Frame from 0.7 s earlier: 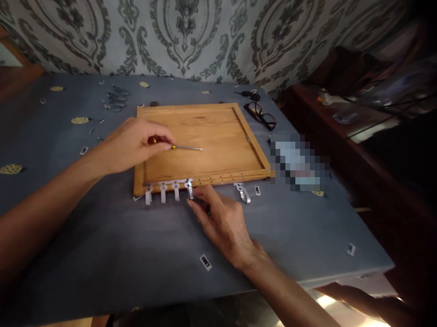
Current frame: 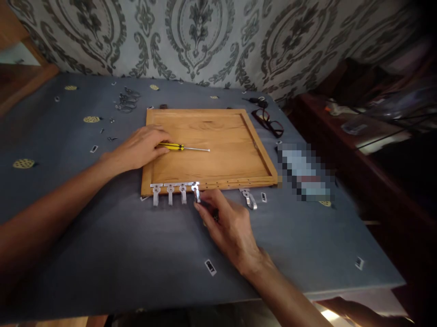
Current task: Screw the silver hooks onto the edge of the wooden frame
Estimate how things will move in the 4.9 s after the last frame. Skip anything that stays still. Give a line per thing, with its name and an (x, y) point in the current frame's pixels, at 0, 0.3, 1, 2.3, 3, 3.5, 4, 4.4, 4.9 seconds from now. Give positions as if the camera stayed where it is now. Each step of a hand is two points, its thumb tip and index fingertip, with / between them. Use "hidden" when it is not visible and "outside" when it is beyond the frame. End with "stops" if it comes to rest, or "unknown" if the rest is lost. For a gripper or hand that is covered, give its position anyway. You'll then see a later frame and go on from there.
yellow and black screwdriver: (180, 147) (176, 142) (196, 137) (203, 155) (203, 160) (202, 161) (203, 160) (200, 160) (199, 160)
left hand: (170, 148)/(173, 145) (168, 142)/(167, 140) (208, 118)/(213, 99) (210, 149)/(224, 130) (214, 154)/(221, 136) (214, 150)/(226, 138) (211, 147)/(227, 135) (213, 145)/(222, 140) (209, 147)/(223, 135)

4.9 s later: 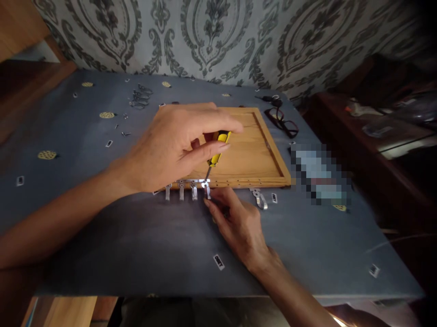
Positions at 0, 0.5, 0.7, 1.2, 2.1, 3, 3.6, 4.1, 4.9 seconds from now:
left hand: (229, 145)/(243, 133) (226, 140)/(238, 130) (229, 143)/(231, 135) (232, 142)/(236, 132) (235, 145)/(241, 132) (234, 147)/(241, 132) (236, 147)/(243, 134) (233, 148)/(236, 137) (235, 152)/(244, 135)

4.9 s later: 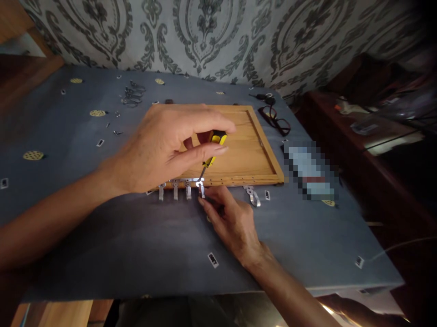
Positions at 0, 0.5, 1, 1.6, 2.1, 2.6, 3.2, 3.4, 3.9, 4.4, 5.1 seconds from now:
left hand: (225, 151)/(235, 133) (226, 151)/(235, 134) (226, 148)/(230, 135) (220, 144)/(234, 131) (218, 145)/(233, 129) (225, 147)/(238, 131) (224, 145)/(235, 133) (226, 146)/(237, 130) (226, 150)/(231, 136) (226, 150)/(232, 135) (213, 144)/(226, 138)

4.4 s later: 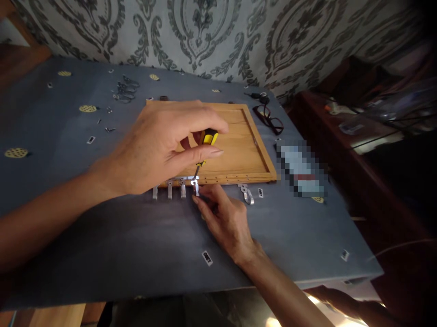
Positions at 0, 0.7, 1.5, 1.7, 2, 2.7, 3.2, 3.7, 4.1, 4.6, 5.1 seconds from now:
yellow and black screwdriver: (203, 160) (200, 154) (183, 139) (178, 148) stops
left hand: (220, 148)/(226, 132) (207, 141)/(220, 136) (174, 136)/(175, 132) (170, 136)/(174, 138) (170, 135)/(172, 139) (153, 155)/(158, 160) (154, 157)/(158, 161) (153, 156)/(158, 161) (153, 157)/(156, 162) (154, 158)/(157, 163) (157, 161)/(160, 166)

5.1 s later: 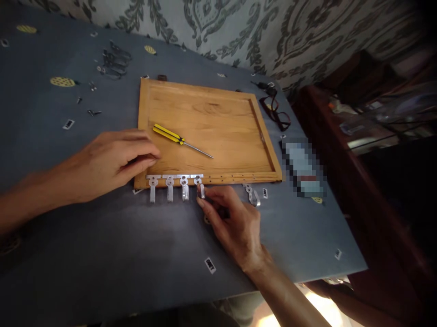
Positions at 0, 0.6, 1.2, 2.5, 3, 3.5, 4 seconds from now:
small screw: hidden hidden (47, 161) hidden (101, 132) (132, 140) (194, 157)
left hand: (156, 157)/(158, 162) (152, 151)/(156, 156) (2, 119)/(21, 130) (102, 128)/(106, 126) (101, 130)/(100, 130) (130, 140)/(131, 134) (194, 158)/(190, 157)

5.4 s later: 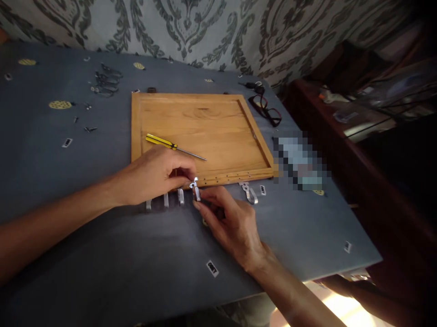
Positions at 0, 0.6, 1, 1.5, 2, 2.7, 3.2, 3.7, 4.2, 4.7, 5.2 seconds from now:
left hand: (187, 180)/(192, 184) (187, 180)/(188, 186) (189, 181)/(191, 186) (189, 183)/(191, 188) (190, 182)/(190, 189) (194, 175)/(197, 180) (189, 177)/(188, 186) (189, 181)/(189, 189) (189, 179)/(190, 190) (188, 176)/(190, 190) (171, 148)/(174, 145)

